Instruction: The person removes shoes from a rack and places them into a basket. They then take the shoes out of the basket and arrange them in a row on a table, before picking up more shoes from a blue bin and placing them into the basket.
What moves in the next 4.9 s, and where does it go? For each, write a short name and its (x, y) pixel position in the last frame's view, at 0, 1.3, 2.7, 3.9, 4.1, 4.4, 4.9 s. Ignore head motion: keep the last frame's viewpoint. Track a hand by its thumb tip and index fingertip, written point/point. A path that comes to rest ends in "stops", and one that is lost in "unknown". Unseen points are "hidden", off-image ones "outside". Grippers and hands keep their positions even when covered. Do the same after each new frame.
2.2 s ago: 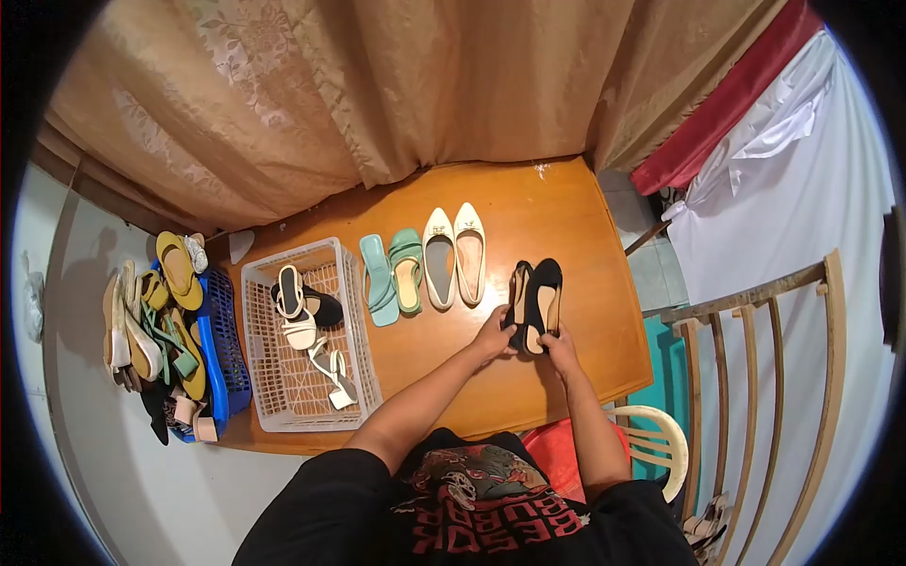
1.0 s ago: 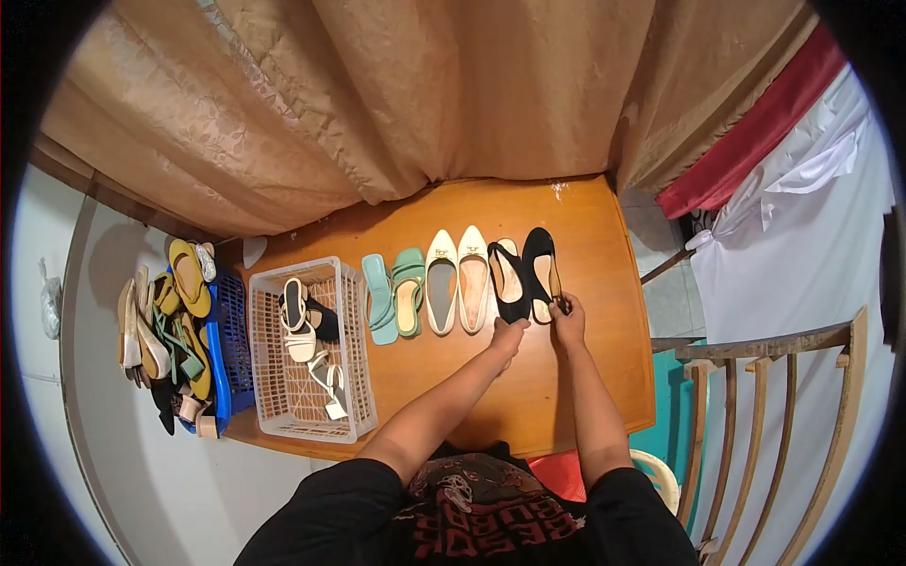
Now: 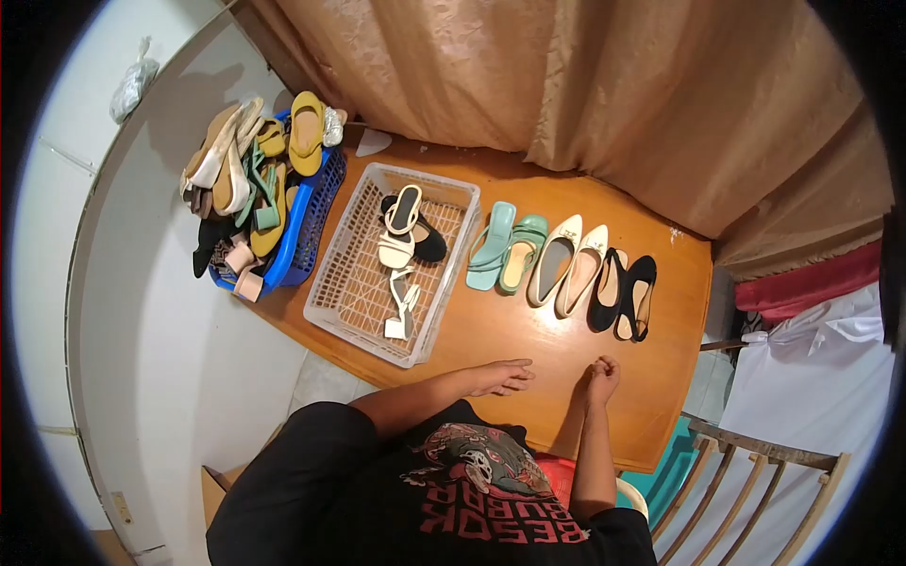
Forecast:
cream strappy sandal: (401, 226) (401, 226) (363, 248) (362, 272) (359, 274) (352, 273) (388, 276)
white strappy heeled sandal: (402, 303) (402, 303) (386, 294) (397, 273) (389, 275) (389, 270) (433, 285)
nested pair of black flats: (419, 233) (401, 224) (409, 225) stops
left hand: (526, 368)/(528, 361) (357, 272)/(365, 266) (351, 274)/(356, 268) (347, 303)/(355, 287) (342, 303)/(353, 281) (341, 306)/(353, 278) (370, 309)/(385, 281)
right hand: (597, 363)/(603, 355) (410, 252)/(415, 238) (374, 308)/(402, 295) (376, 308)/(386, 292) (365, 314)/(375, 297) (369, 322)/(374, 297) (398, 335)/(412, 309)

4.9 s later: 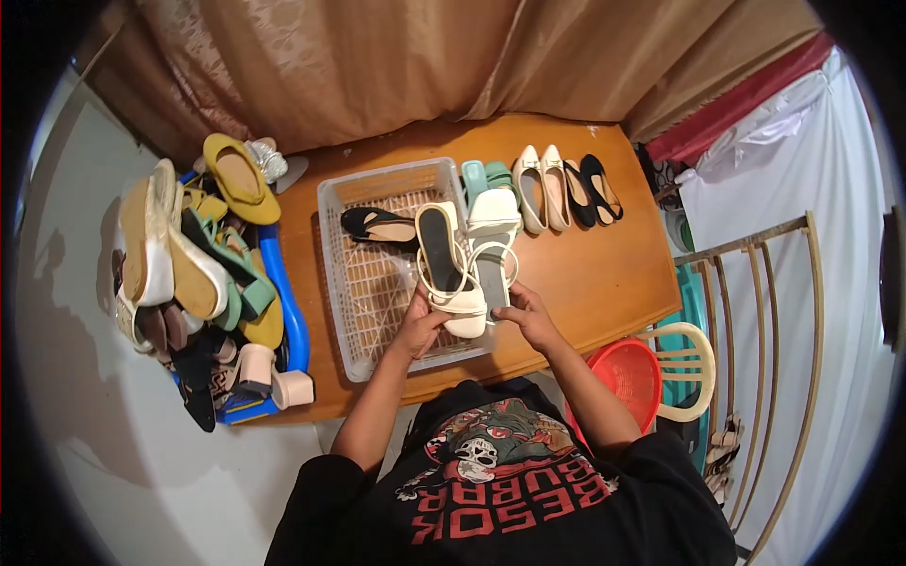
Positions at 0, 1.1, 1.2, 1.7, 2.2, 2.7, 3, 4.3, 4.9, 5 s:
cream strappy sandal: (447, 269) (567, 282) (567, 284) (556, 291) (572, 285) (622, 282) (656, 247) (624, 181) stops
white strappy heeled sandal: (493, 252) (603, 282) (596, 286) (585, 286) (589, 290) (629, 285) (655, 244) (642, 180) stops
left hand: (452, 312)/(444, 276) (567, 309)/(553, 288) (565, 311)/(552, 290) (551, 317)/(539, 290) (565, 312)/(557, 282) (612, 318)/(601, 283) (652, 276)/(640, 250) (631, 206)/(633, 212) (628, 208)/(629, 216) (629, 210)/(629, 221)
right hand: (496, 314)/(490, 284) (604, 311)/(600, 301) (598, 317)/(593, 306) (593, 318)/(596, 308) (592, 320)/(593, 309) (631, 314)/(629, 306) (660, 269)/(657, 263) (654, 200)/(648, 195) stops

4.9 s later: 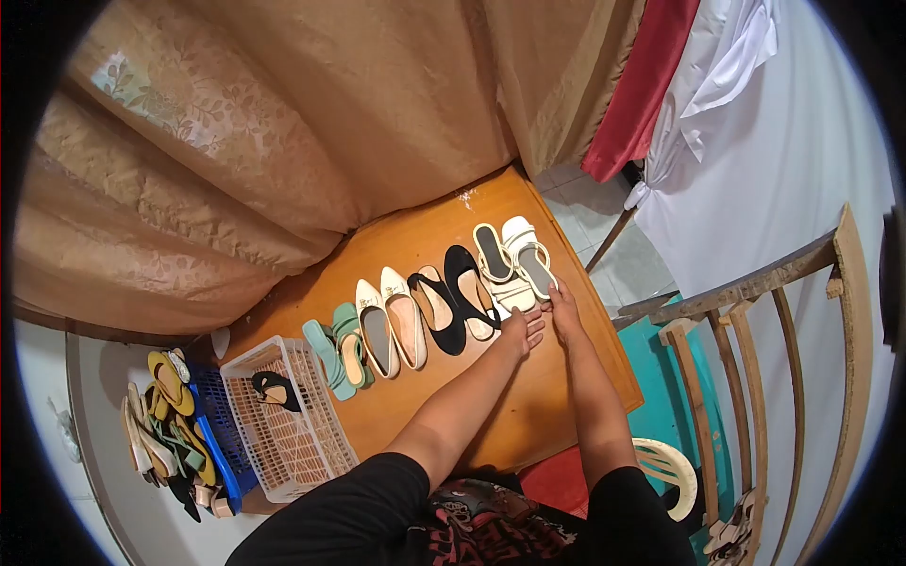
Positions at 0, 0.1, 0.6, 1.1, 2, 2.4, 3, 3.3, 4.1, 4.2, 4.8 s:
nested pair of black flats: (276, 391) (276, 391) (276, 391) (276, 391) (276, 391) (276, 391) (272, 401) (256, 412) (258, 436) (256, 436) (263, 456)
left hand: (515, 306)/(529, 309) (516, 309)/(531, 315) (472, 415)/(481, 416) (397, 469)/(414, 459) (262, 483)/(268, 469) (269, 479)/(275, 466) (269, 453)/(278, 445) (258, 431)/(274, 424) (238, 436)/(259, 426) (236, 433)/(257, 426) (224, 454)/(250, 442)
right hand: (550, 283)/(546, 275) (552, 283)/(548, 275) (551, 356)/(549, 345) (476, 406)/(472, 403) (293, 482)/(289, 479) (279, 443)/(267, 423) (291, 424)/(283, 398) (270, 445)/(272, 416) (263, 456)/(270, 445) (265, 459)/(271, 450) (284, 478)/(282, 461)

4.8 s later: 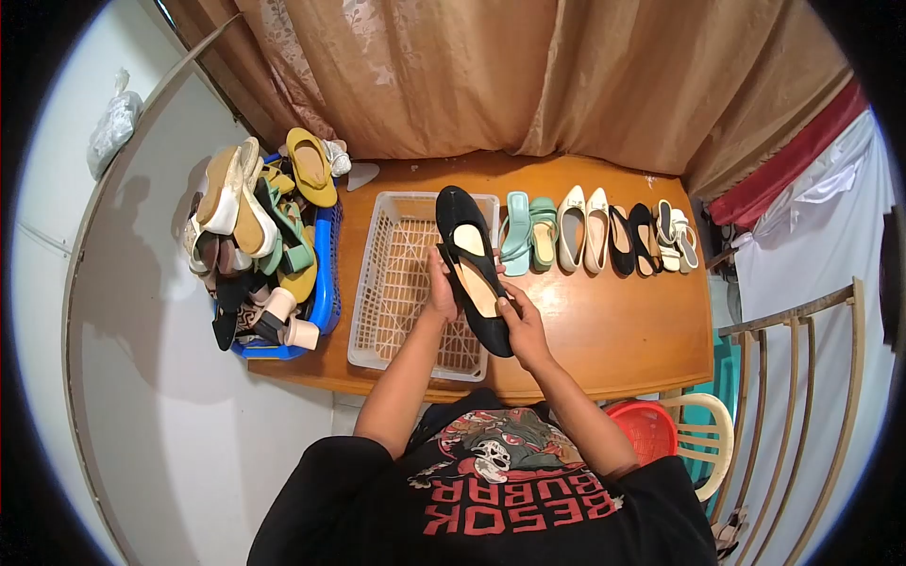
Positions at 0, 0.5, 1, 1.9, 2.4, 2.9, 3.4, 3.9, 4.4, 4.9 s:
nested pair of black flats: (474, 270) (500, 292) (491, 285) (482, 301) (530, 310) (553, 292) (571, 333) (600, 359) (652, 327) (683, 316)
left hand: (432, 244)/(486, 243) (481, 278)/(503, 275) (474, 277)/(500, 276) (468, 290)/(483, 291) (515, 283)/(532, 288) (542, 287)/(555, 288) (566, 329)/(568, 327) (605, 357)/(601, 347) (658, 343)/(654, 342) (688, 327)/(682, 322)
right hand: (501, 300)/(499, 283) (531, 311)/(531, 288) (516, 312)/(522, 289) (492, 332)/(500, 320) (536, 351)/(542, 338) (577, 314)/(574, 312) (574, 356)/(577, 348) (608, 380)/(609, 371) (668, 345)/(668, 337) (699, 329)/(699, 323)

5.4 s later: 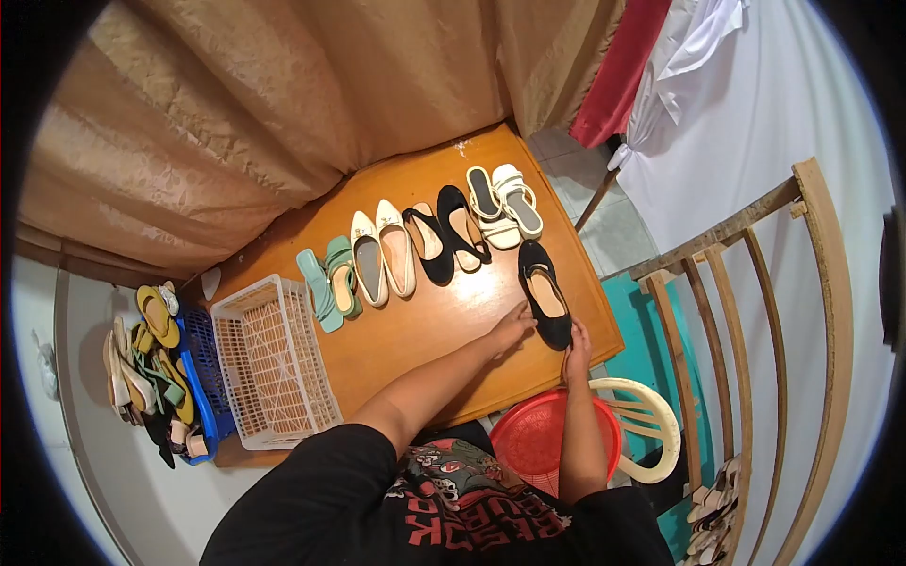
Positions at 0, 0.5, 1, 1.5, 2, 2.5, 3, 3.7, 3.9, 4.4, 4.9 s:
cream wedge shoe: (116, 371) (116, 371) (116, 371) (116, 371) (116, 371) (116, 371) (116, 371) (112, 371) (105, 370) (140, 353) (261, 371)
cream wedge shoe: (139, 385) (139, 385) (139, 385) (139, 385) (139, 385) (139, 385) (139, 385) (138, 392) (134, 394) (174, 403) (270, 395)
left hand: (538, 322)/(525, 301) (550, 316)/(547, 305) (496, 356)/(496, 338) (420, 422)/(422, 394) (350, 460)/(354, 444) (283, 462)/(290, 451) (164, 467)/(153, 454) (121, 418)/(103, 407) (112, 418)/(98, 408) (139, 404)/(129, 389) (241, 394)/(265, 383)
right hand: (578, 326)/(573, 316) (572, 325)/(575, 316) (595, 341)/(584, 327) (503, 368)/(504, 367) (351, 420)/(355, 416) (267, 424)/(262, 404) (172, 415)/(168, 403) (103, 394)/(115, 389) (99, 391)/(108, 385) (155, 424)/(136, 391) (248, 416)/(250, 382)

